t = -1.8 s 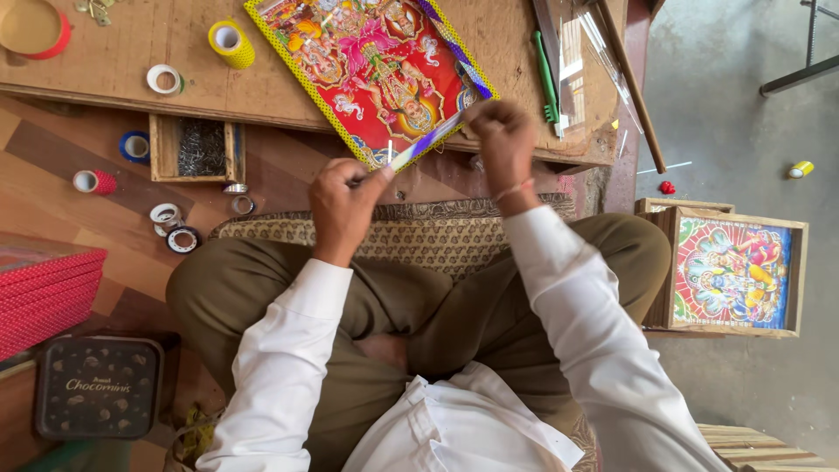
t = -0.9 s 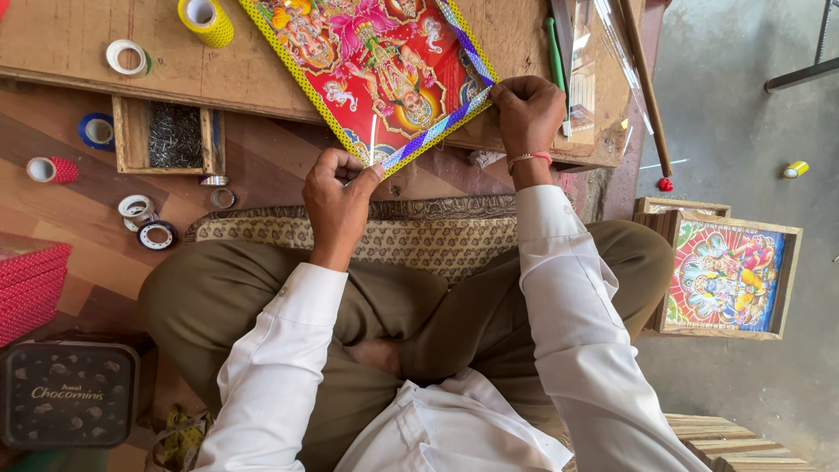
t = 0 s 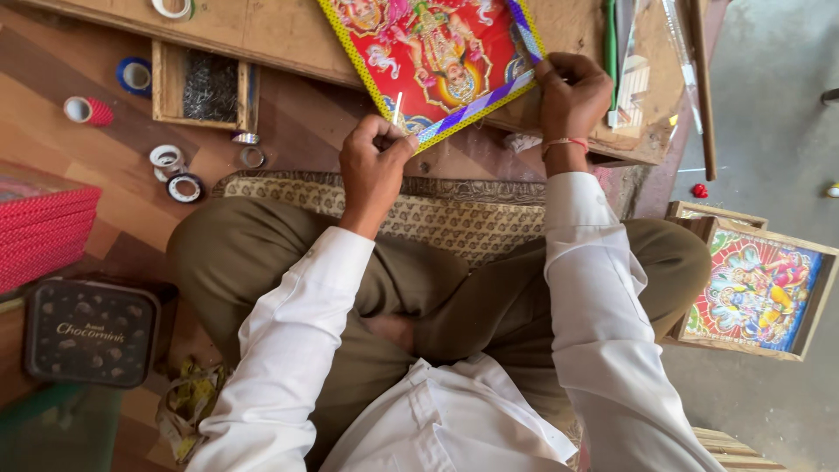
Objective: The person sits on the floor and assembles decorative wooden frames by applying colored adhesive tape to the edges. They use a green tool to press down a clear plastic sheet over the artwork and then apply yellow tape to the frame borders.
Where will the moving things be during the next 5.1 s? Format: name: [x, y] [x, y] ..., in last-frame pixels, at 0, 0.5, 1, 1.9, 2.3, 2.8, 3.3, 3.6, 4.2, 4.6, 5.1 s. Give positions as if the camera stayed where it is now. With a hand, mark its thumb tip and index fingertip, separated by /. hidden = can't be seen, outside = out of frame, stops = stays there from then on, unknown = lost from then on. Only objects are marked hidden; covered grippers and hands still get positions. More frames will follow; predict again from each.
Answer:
yellow-edged frame with red deity picture: [422, 33] [435, 37] [431, 44] [411, 24] [426, 43] [430, 48] [429, 51] [428, 50] [427, 20] [459, 35] [429, 64]
purple striped tape roll: [384, 140] [392, 144] [387, 154] hidden hidden hidden [394, 162] [385, 170] [405, 184] [419, 201] [358, 196]
clear glass strip: [634, 72] [634, 72] [634, 72] [645, 53] [564, 94] [455, 149] [449, 155] [449, 155] [644, 90] stops
left hand: [415, 135]/[399, 139] [419, 143]/[406, 145] [416, 150]/[387, 131] [418, 147]/[390, 127] [418, 154]/[398, 139] [406, 155]/[398, 141] [405, 156]/[397, 143] [391, 144]/[393, 139] [417, 142]/[425, 148] [439, 165]/[447, 156] [358, 151]/[365, 160]
right hand: [544, 61]/[553, 53] [551, 64]/[561, 59] [523, 88]/[563, 75] [610, 81]/[624, 99] [512, 121]/[527, 76] [438, 150]/[447, 116] [433, 153]/[443, 120] [436, 154]/[445, 123] [569, 82]/[605, 68] [494, 140]/[496, 124] [548, 71]/[558, 51]

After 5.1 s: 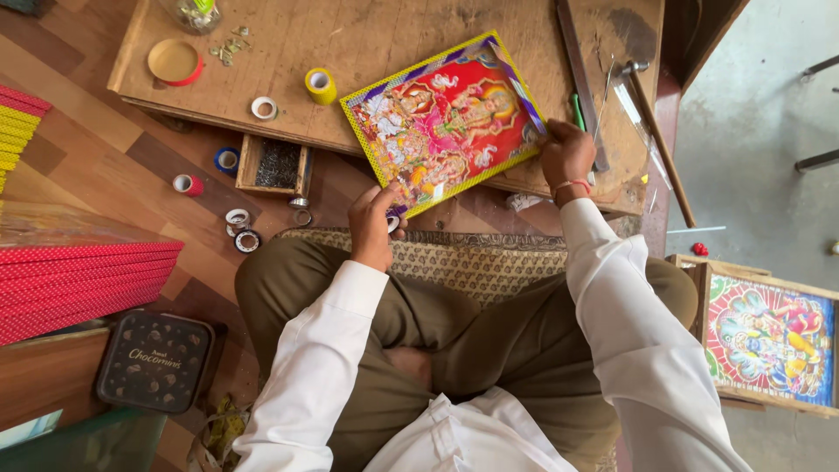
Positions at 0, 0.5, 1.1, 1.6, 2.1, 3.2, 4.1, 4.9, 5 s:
purple striped tape roll: [392, 220] [436, 205] [435, 203] [383, 208] hidden [396, 206] [396, 205] hidden hidden
left hand: [393, 185]/[398, 194] [452, 209]/[419, 153] [456, 203]/[433, 180] [412, 199]/[399, 207] [412, 200]/[398, 199] [417, 200]/[413, 197] stops
right hand: [538, 130]/[544, 116] [472, 188]/[464, 179] [464, 191]/[460, 190] [549, 121]/[548, 120] [552, 120]/[554, 122] [556, 120]/[559, 120] [557, 119]/[561, 113] [545, 120]/[567, 113] [509, 142]/[558, 123]

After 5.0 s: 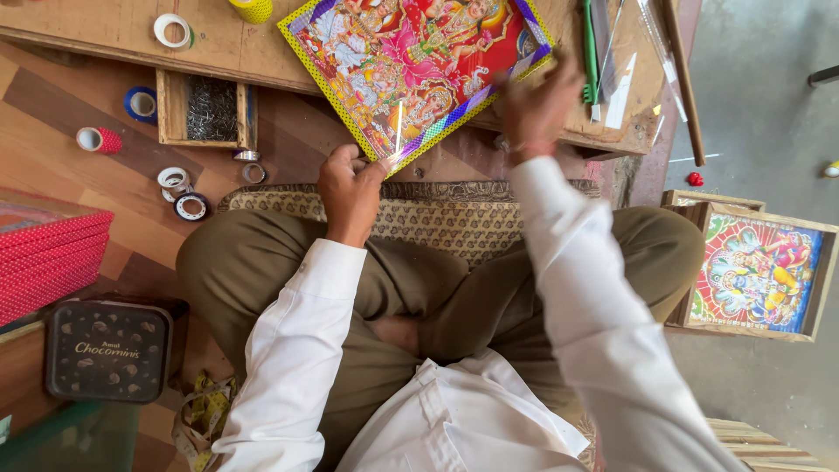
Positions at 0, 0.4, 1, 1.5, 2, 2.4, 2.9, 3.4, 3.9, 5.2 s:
yellow-edged frame with red deity picture: [417, 50] [418, 52] [422, 36] [426, 44] [424, 44] [423, 44] [425, 46] [442, 39] [422, 61] [403, 39]
purple striped tape roll: hidden hidden hidden hidden hidden hidden [384, 185] [406, 193] [355, 169] [421, 181]
clear glass strip: [621, 81] [621, 81] [631, 37] [415, 122] [404, 138] [403, 141] [592, 70] [621, 72] stops
left hand: [387, 161]/[374, 153] [390, 158]/[379, 149] [406, 150]/[392, 149] [395, 154]/[384, 140] [392, 156]/[388, 143] [393, 156]/[390, 148] [392, 153]/[390, 164] [416, 152]/[424, 167] [350, 138]/[347, 129] [444, 190]/[416, 119]
right hand: [494, 77]/[555, 51] [399, 157]/[475, 111] [601, 45]/[631, 52] [433, 149]/[440, 107] [419, 157]/[423, 119] [418, 156]/[421, 118] [548, 68]/[566, 33] [547, 79]/[580, 55] [482, 145]/[479, 123] [462, 161]/[454, 163]

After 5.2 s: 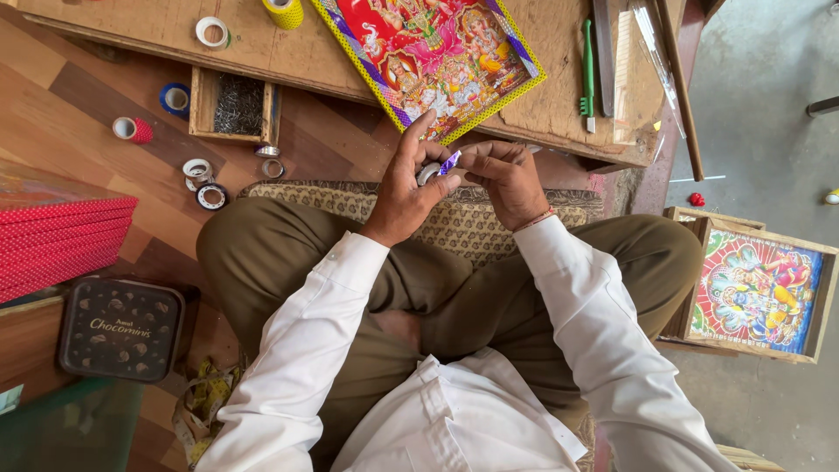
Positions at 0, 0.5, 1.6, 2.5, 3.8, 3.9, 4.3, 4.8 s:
purple striped tape roll: [433, 172] [427, 156] [395, 145] [397, 145] [398, 143] hidden hidden hidden
left hand: [455, 181]/[431, 113] [445, 158]/[431, 170] [425, 138]/[408, 145] [425, 139]/[409, 145] [422, 140]/[402, 130] [420, 141]/[397, 126] [421, 140]/[410, 132] [421, 141]/[404, 132]
right hand: [472, 156]/[465, 158] [472, 135]/[471, 137] [537, 71]/[542, 71] [540, 70]/[550, 57] [525, 69]/[541, 64] [527, 70]/[542, 67] [474, 102]/[537, 75] [540, 75]/[560, 64]

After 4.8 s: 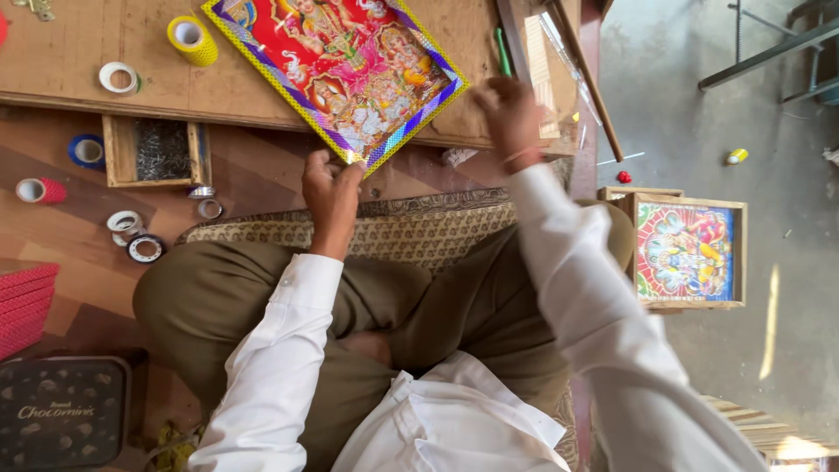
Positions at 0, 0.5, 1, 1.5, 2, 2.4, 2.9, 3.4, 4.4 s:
yellow-edged frame with red deity picture: [334, 55] [341, 51] [356, 69] [360, 71] [362, 71] [363, 72] [351, 63] [355, 51] [344, 27]
purple striped tape roll: hidden hidden hidden hidden hidden [341, 182] [335, 166] [223, 111] [222, 90]
clear glass strip: [545, 76] [549, 55] [396, 150] [371, 148] [371, 148] [382, 149] [547, 41] [546, 52] [546, 52]
left hand: [362, 161]/[344, 154] [362, 161]/[345, 151] [359, 160]/[353, 150] [352, 159]/[355, 150] [351, 161]/[357, 149] [339, 156]/[346, 162] [364, 159]/[352, 158] [255, 99]/[181, 78] [349, 116]/[334, 101]
right hand: [466, 85]/[483, 72] [529, 84]/[556, 88] [400, 143]/[403, 111] [375, 164]/[378, 132] [373, 164]/[378, 132] [377, 169]/[381, 136] [531, 49]/[546, 25] [478, 65]/[488, 55] [452, 68]/[421, 83]

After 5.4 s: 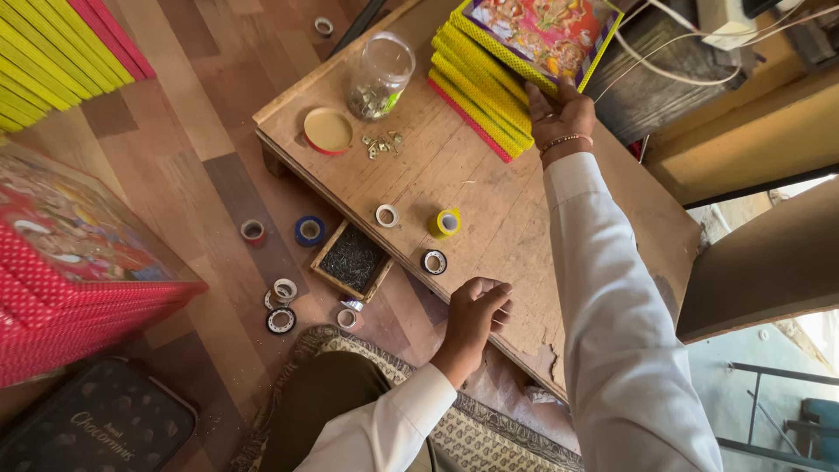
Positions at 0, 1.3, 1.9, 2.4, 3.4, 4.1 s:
wooden frame with blue deity picture: hidden outside outside outside [581, 467] [581, 467]
left hand: [505, 288]/[507, 293] [462, 372]/[460, 368] [458, 370]/[452, 364] [469, 377]/[466, 372] [469, 405]/[458, 381] outside
right hand: [566, 66]/[552, 65] outside outside outside [494, 391]/[482, 379] [519, 371]/[518, 366]

